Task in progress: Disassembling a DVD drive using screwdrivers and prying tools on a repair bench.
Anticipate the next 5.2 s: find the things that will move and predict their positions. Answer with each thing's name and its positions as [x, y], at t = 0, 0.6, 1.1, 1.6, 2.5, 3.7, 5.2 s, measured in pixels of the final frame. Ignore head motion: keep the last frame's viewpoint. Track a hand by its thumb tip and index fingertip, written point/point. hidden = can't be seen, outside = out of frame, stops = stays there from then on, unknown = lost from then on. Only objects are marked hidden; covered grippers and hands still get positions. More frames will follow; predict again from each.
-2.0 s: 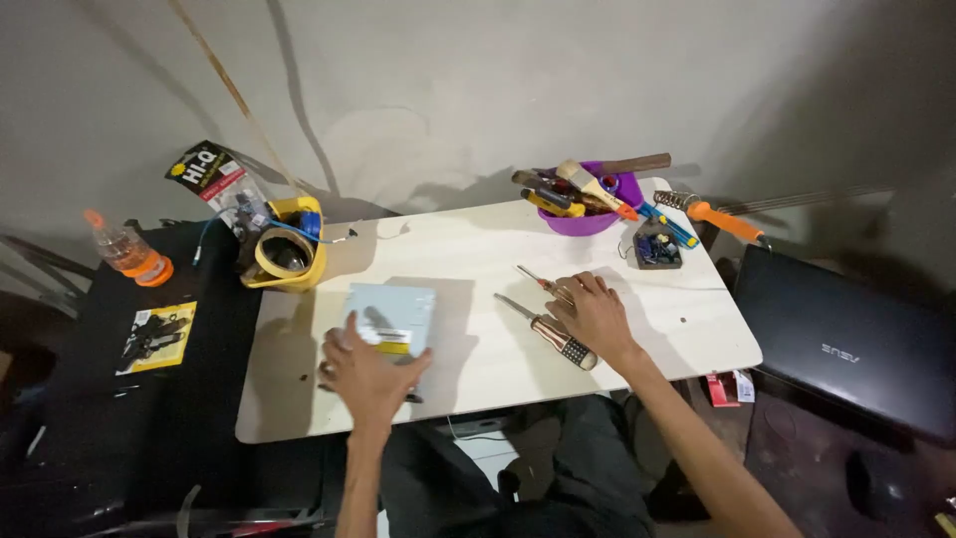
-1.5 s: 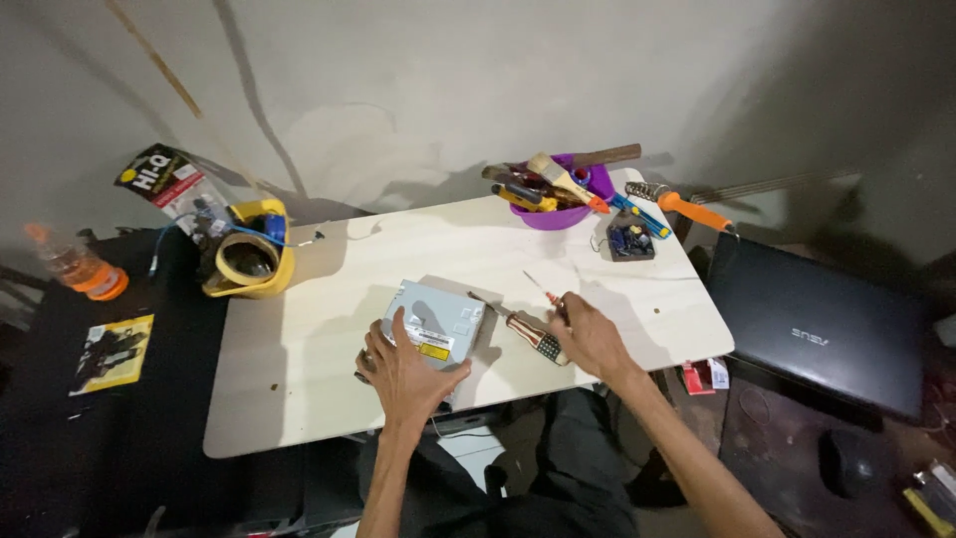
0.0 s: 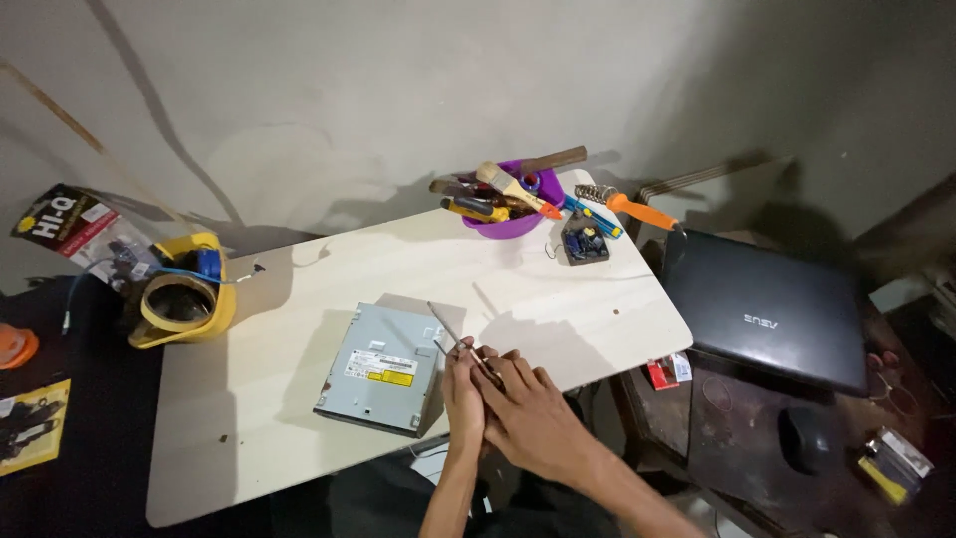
large screwdriver with copper and black handle: [481, 365] [392, 379] [383, 371] stops
small screwdriver with amber handle: [453, 360] [380, 384] [371, 375] stops
paintbrush with orange-tipped wooden handle: [515, 190] [516, 186] [571, 197] [562, 287] [559, 310] [541, 267] [520, 289]
left hand: [465, 354]/[476, 343] [375, 341]/[387, 338] [370, 334]/[384, 332] stops
right hand: [480, 420]/[468, 363] [537, 200]/[548, 194] [587, 212]/[587, 194] [565, 287]/[563, 292] [552, 312]/[549, 298] [529, 289]/[529, 271] [517, 294]/[515, 292]

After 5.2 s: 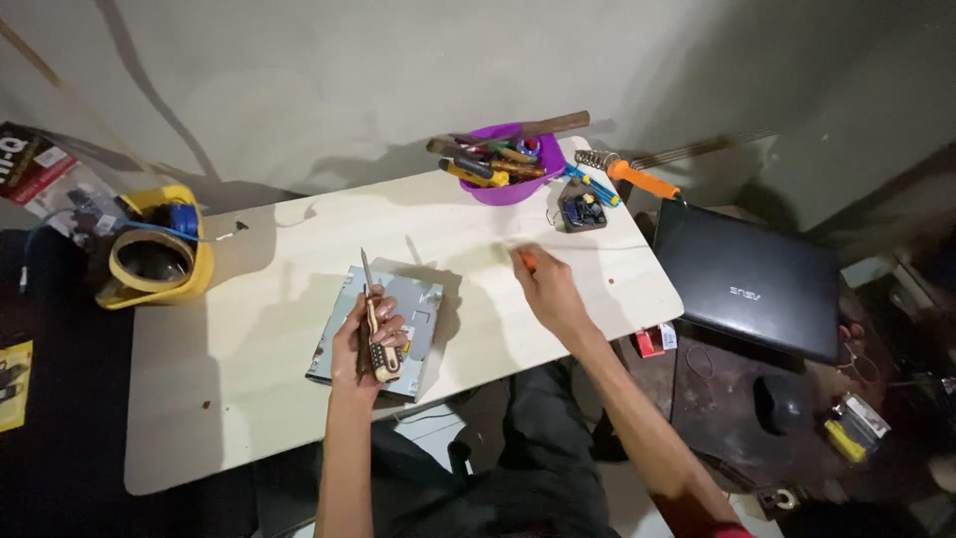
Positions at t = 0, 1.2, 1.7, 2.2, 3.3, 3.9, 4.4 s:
paintbrush with orange-tipped wooden handle: [520, 256] [523, 237] [474, 205] [418, 196] [413, 210] [389, 179] [364, 178]
right hand: [514, 261]/[512, 259] [515, 237]/[523, 242] [466, 213]/[461, 215] [410, 214]/[410, 207] [416, 208]/[416, 212] [385, 185]/[382, 180] [368, 184]/[361, 178]

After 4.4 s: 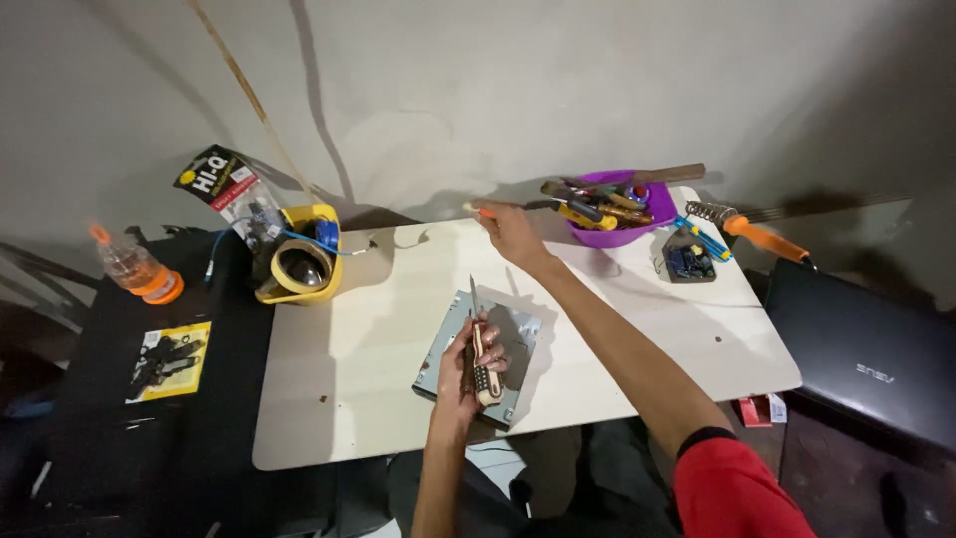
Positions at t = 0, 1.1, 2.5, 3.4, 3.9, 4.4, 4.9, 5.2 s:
paintbrush with orange-tipped wooden handle: [478, 211] [504, 260] [531, 239] [582, 272] [573, 296] [602, 260] [559, 268] [536, 229]
right hand: [481, 217]/[475, 211] [498, 246]/[508, 253] [538, 255]/[533, 246] [589, 262]/[575, 259] [583, 279]/[574, 286] [612, 269]/[604, 267] [564, 283]/[555, 275] [534, 248]/[529, 230]

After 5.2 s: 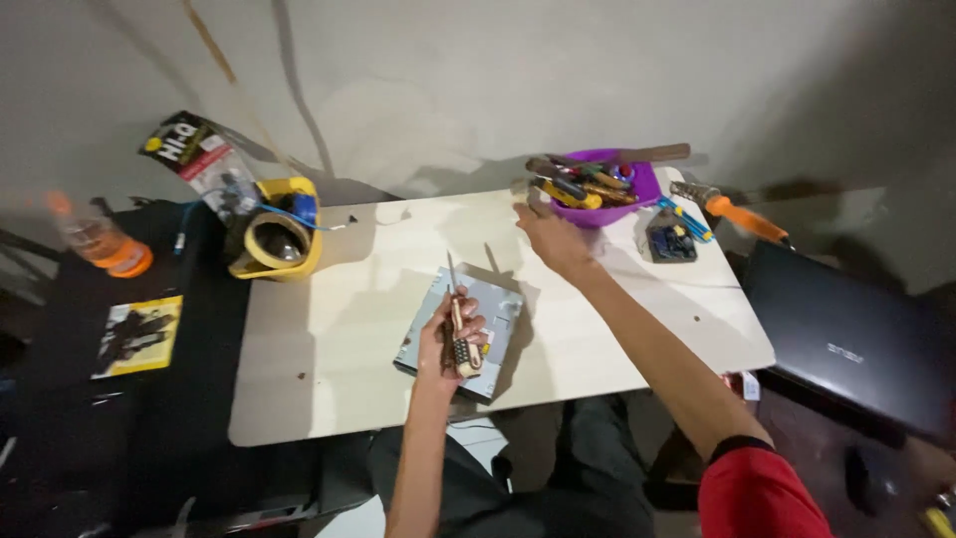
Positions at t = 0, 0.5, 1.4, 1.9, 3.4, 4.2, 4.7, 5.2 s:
silver DVD drive: [460, 333] [460, 333] [460, 333] [460, 333] [460, 333] [460, 333] [487, 332] [537, 330]
large screwdriver with copper and black handle: [460, 335] [469, 333] [476, 330] [474, 335] [496, 331] [648, 327] [646, 330] [657, 329]
small screwdriver with amber handle: [448, 341] [457, 339] [464, 338] [459, 341] [483, 341] [423, 302] [437, 300] [498, 287]
paintbrush with orange-tipped wooden handle: [523, 206] [405, 203] [377, 256] [384, 180] [625, 184] stops
left hand: [450, 296]/[463, 289] [455, 296]/[467, 288] [459, 290]/[472, 286] [459, 292]/[470, 291] [472, 299]/[493, 289] [442, 300]/[443, 294] [475, 313]/[447, 302] [528, 303]/[505, 287]
right hand: [521, 226]/[516, 208] [414, 189]/[409, 194] [376, 211]/[382, 232] [385, 186]/[379, 175] [561, 328]/[552, 312] [649, 343]/[655, 328] [652, 345]/[658, 330] [662, 347]/[668, 331]

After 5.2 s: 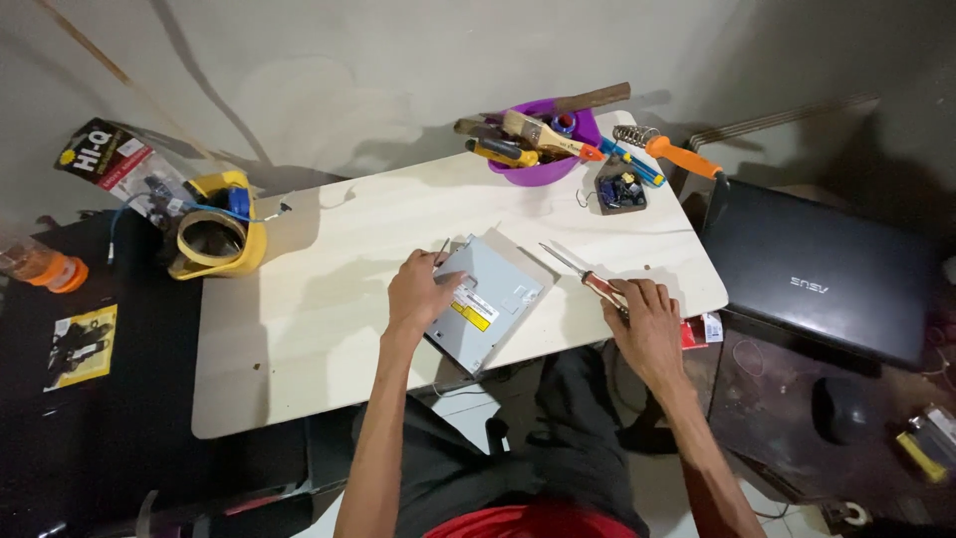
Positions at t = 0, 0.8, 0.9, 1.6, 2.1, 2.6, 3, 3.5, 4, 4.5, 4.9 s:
large screwdriver with copper and black handle: [602, 287] [581, 375] [582, 379] [619, 262] [608, 271] [563, 396] [598, 393] [578, 386] [566, 426] [593, 377] [623, 399]
small screwdriver with amber handle: [435, 263] [528, 348] [526, 351] [543, 394] [539, 382] [520, 379] [461, 381] [453, 385] [482, 411] [523, 402] [361, 299]
left hand: [465, 276]/[445, 261] [568, 336]/[575, 333] [569, 340]/[575, 337] [543, 364]/[572, 362] [557, 358]/[570, 345] [550, 351]/[565, 359] [505, 375]/[515, 365] [506, 390]/[515, 389] [528, 428]/[529, 438] [566, 409]/[559, 412] [374, 300]/[369, 274]
right hand: [608, 304]/[613, 288] [588, 371]/[569, 374] [586, 375]/[568, 377] [619, 274]/[624, 258] [608, 283]/[609, 265] [573, 398]/[558, 387] [590, 397]/[577, 378] [577, 389]/[570, 368] [563, 427]/[553, 408] [637, 349]/[607, 351] [650, 359]/[622, 357]

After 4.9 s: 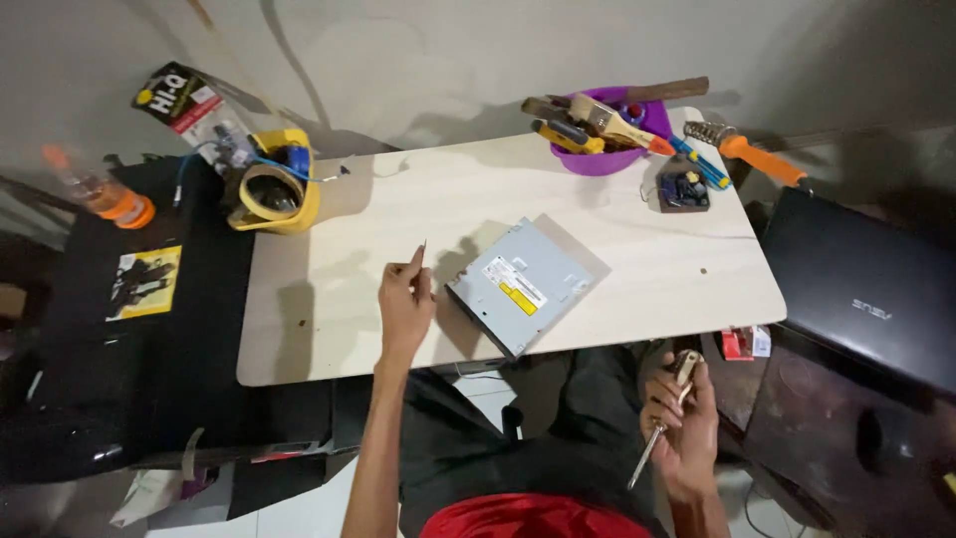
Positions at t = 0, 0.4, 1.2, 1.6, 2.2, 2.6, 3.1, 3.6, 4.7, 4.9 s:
large screwdriver with copper and black handle: [669, 402] [671, 380] [658, 215] [648, 208] [666, 231] [621, 231] [642, 228] [648, 233] [656, 221] [635, 227]
left hand: [425, 272]/[422, 246] [415, 280]/[420, 255] [548, 337]/[526, 239] [673, 381]/[658, 325] unknown
right hand: [702, 366]/[673, 359] [708, 345]/[679, 340] [714, 163]/[658, 187] [699, 161]/[642, 183] [715, 179]/[662, 201] [653, 180]/[612, 198] [641, 203]/[615, 218] [646, 214]/[622, 229] [693, 170]/[658, 176] [665, 184]/[637, 186]

